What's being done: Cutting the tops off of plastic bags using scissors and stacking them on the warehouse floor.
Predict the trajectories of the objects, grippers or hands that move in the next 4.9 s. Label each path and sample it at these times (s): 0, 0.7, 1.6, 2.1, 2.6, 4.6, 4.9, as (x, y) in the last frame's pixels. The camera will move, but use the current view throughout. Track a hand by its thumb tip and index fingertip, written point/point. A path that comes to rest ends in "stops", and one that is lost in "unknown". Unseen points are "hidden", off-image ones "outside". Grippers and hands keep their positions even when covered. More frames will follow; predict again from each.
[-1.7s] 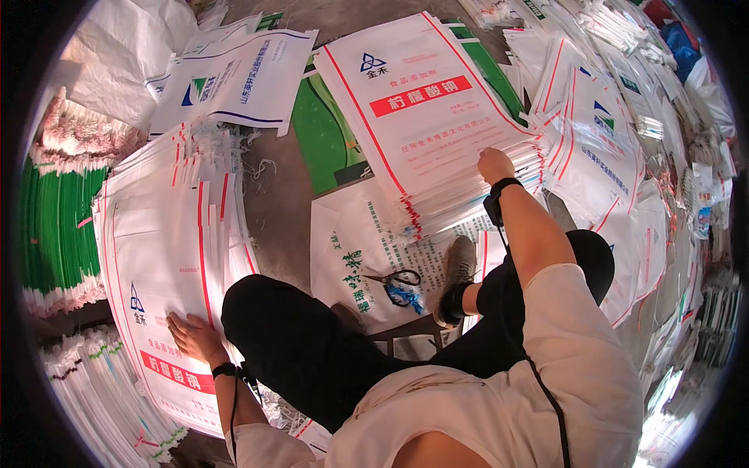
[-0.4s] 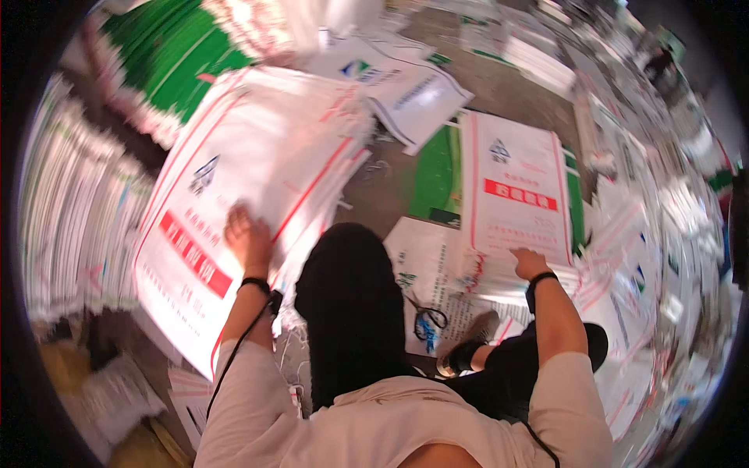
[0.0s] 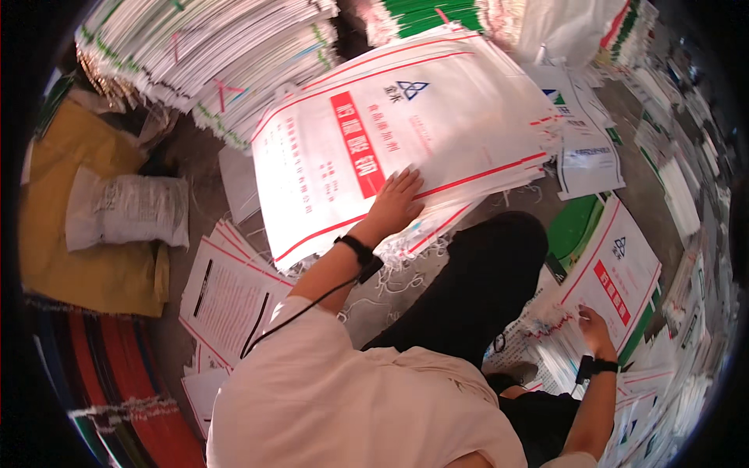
white woven bag with red label: (396, 135) (388, 140) (486, 164) (517, 113) (642, 174) (611, 289) (613, 290)
left hand: (420, 207)/(422, 180) (276, 228)/(269, 230) (456, 270)/(487, 266) (484, 284)/(503, 280) (396, 168)/(396, 148) (403, 160)/(403, 143) (398, 160)/(399, 142)
right hand: (582, 323)/(581, 309) (634, 340)/(634, 330) (521, 276)/(518, 232) (617, 158)/(618, 154) (678, 303)/(679, 304) (594, 348)/(598, 342) (595, 357)/(595, 357)

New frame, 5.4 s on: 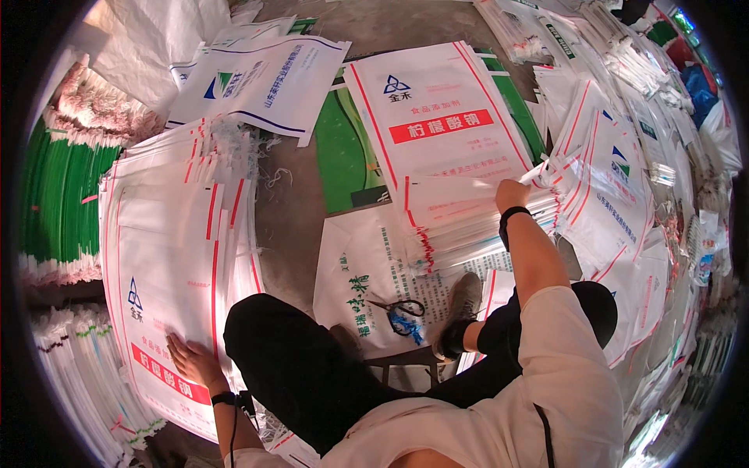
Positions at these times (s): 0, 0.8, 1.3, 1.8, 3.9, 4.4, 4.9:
white woven bag with red label: (164, 302) (164, 302) (164, 302) (183, 320) (184, 304) (188, 291) (181, 291)
right hand: (505, 192)/(505, 194) (520, 193)/(521, 189) (448, 162)/(436, 153) (440, 175)/(427, 165) (333, 354)/(318, 351) (382, 257)/(372, 242) (363, 290)/(355, 274)

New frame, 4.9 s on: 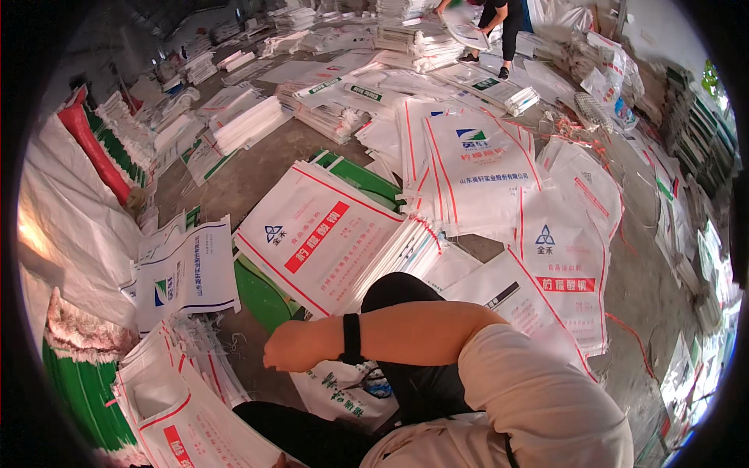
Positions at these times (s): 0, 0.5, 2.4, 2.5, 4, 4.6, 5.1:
right hand: (284, 371)/(278, 365) (291, 364)/(292, 358) unknown

